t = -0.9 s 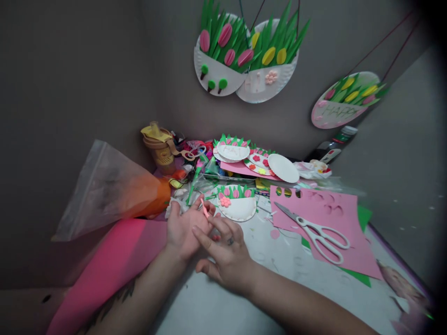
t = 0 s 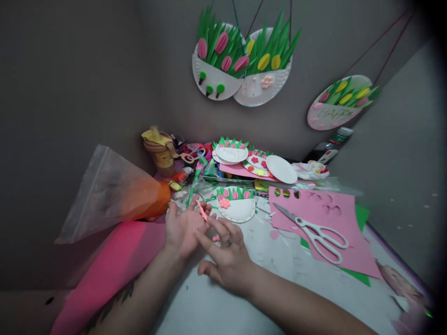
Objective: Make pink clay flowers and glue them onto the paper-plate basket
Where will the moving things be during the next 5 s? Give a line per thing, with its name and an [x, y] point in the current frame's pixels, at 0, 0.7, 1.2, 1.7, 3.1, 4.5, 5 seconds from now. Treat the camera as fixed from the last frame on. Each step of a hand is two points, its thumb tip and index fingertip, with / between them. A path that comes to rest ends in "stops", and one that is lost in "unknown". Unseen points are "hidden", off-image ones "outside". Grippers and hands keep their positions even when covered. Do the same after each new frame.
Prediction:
right hand: [192, 267]/[195, 231] [188, 273]/[191, 232] [191, 264]/[194, 227] [188, 275]/[190, 230] [189, 270]/[194, 227] [189, 279]/[194, 229] [189, 274]/[189, 232]

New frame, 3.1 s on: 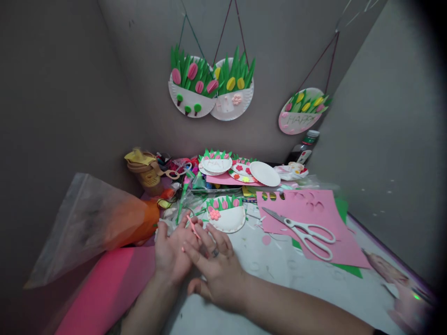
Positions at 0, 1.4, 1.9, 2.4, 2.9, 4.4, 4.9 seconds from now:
small pink clay ball: [184, 249] [184, 249] [175, 255] [179, 252] [184, 248] [179, 255] [181, 251]
right hand: [182, 295]/[182, 245] [181, 306]/[183, 247] [182, 299]/[179, 252] [180, 296]/[179, 252] [184, 287]/[184, 246] [181, 298]/[180, 253] [180, 299]/[179, 251]

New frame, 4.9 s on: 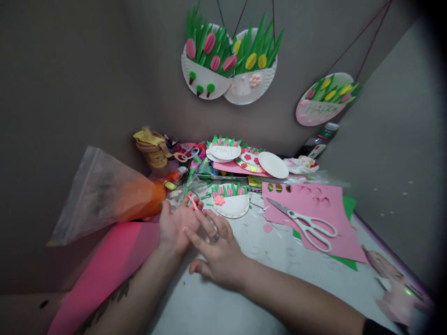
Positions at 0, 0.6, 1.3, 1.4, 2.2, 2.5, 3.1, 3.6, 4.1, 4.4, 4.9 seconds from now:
pink clay strip: [194, 205] [196, 205] [198, 209] [201, 206] [202, 212] [201, 211] [198, 208] hidden hidden hidden [211, 221]
small pink clay ball: [186, 229] [188, 227] [185, 228] [185, 228] [193, 228] [201, 229] [217, 235] [215, 238] [215, 238] [214, 236] hidden
left hand: [168, 199]/[191, 195] [170, 199]/[193, 195] [169, 200]/[192, 195] [172, 200]/[195, 196] [173, 198]/[195, 195] [171, 199]/[194, 194] [207, 212]/[207, 197] [211, 225]/[215, 228] [208, 230]/[215, 234] [206, 229]/[216, 234] [214, 220]/[209, 193]
right hand: [184, 269]/[184, 228] [184, 268]/[188, 226] [184, 269]/[185, 228] [184, 265]/[186, 225] [202, 232]/[195, 225] [201, 233]/[196, 224] [218, 236]/[217, 234] [210, 242]/[216, 240] [211, 240]/[217, 239] [212, 240]/[217, 239] [228, 227]/[223, 216]

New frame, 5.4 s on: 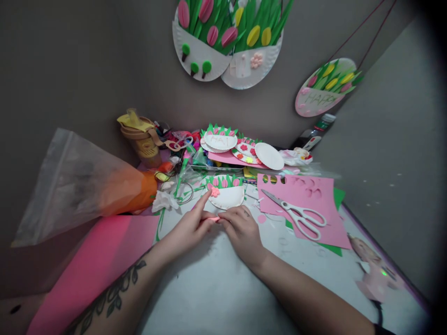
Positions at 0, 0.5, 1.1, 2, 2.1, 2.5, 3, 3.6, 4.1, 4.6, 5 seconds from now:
pink clay strip: [214, 219] [217, 223] [224, 218] [222, 220] [221, 220] [223, 222] [220, 224] [219, 226] [222, 223] [219, 223] [207, 222]
left hand: [215, 219]/[210, 190] [219, 222]/[211, 194] [222, 220]/[222, 225] [222, 218]/[226, 226] [222, 220]/[224, 229] [219, 217]/[212, 235] [223, 219]/[216, 233] [220, 220]/[215, 234] [221, 221]/[221, 233] [221, 217]/[217, 231] [205, 204]/[220, 207]
right hand: [223, 219]/[218, 217] [218, 223]/[213, 221] [226, 218]/[222, 220] [224, 219]/[222, 218] [224, 220]/[221, 217] [224, 224]/[218, 221] [221, 226]/[215, 211] [221, 228]/[214, 212] [227, 222]/[221, 220] [223, 226]/[216, 211] [224, 229]/[222, 232]

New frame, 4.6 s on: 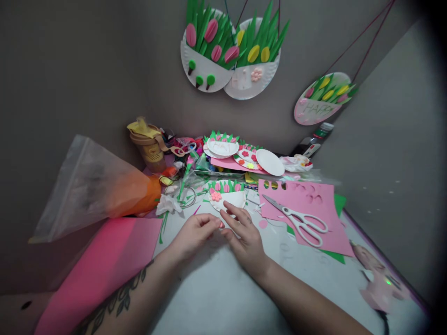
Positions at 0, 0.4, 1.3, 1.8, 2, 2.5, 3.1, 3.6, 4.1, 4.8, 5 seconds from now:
pink clay strip: [221, 226] [210, 225] [199, 213] [194, 208] [194, 210] [199, 211] [210, 212] [211, 216] [203, 220] [212, 213] [210, 214]
small pink clay ball: hidden [228, 231] [199, 230] [184, 230] [186, 229] [193, 227] [213, 213] stops
left hand: [224, 221]/[219, 234] [209, 207]/[222, 211] [165, 197]/[189, 192] [164, 196]/[188, 191] [165, 195]/[189, 191] [171, 193]/[193, 190] [211, 208]/[213, 219] [209, 206]/[208, 225] [206, 202]/[209, 222] [212, 210]/[213, 221] [212, 209]/[213, 223]
right hand: [225, 229]/[219, 214] [227, 232]/[225, 235] [183, 256]/[183, 227] [183, 257]/[182, 228] [185, 255]/[185, 227] [199, 228]/[194, 223] [211, 215]/[211, 210] [212, 216]/[209, 211] [216, 216]/[210, 213] [214, 213]/[211, 210] [214, 215]/[208, 207]

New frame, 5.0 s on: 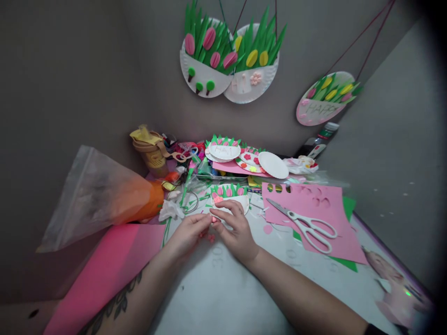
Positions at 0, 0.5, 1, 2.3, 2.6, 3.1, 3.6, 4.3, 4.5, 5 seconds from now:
pink clay strip: [212, 220] [211, 221] hidden [197, 213] [196, 213] [203, 215] [200, 216] [201, 216] [205, 218] [200, 216]
small pink clay ball: [214, 220] hidden hidden [188, 228] [188, 228] [187, 231] [187, 232] [186, 233] [185, 234] [183, 239]
left hand: [214, 215]/[216, 229] [184, 202]/[208, 204] [170, 202]/[196, 198] [169, 200]/[192, 198] [169, 200]/[193, 197] [172, 200]/[196, 197] [168, 201]/[192, 198] [172, 202]/[194, 199] stops
right hand: [216, 221]/[209, 213] [206, 231]/[197, 225] [192, 250]/[188, 229] [188, 260]/[188, 230] [189, 261]/[187, 229] [187, 262]/[185, 227] [188, 260]/[183, 233] [192, 255]/[183, 233] [191, 258]/[183, 235] [191, 260]/[183, 235]

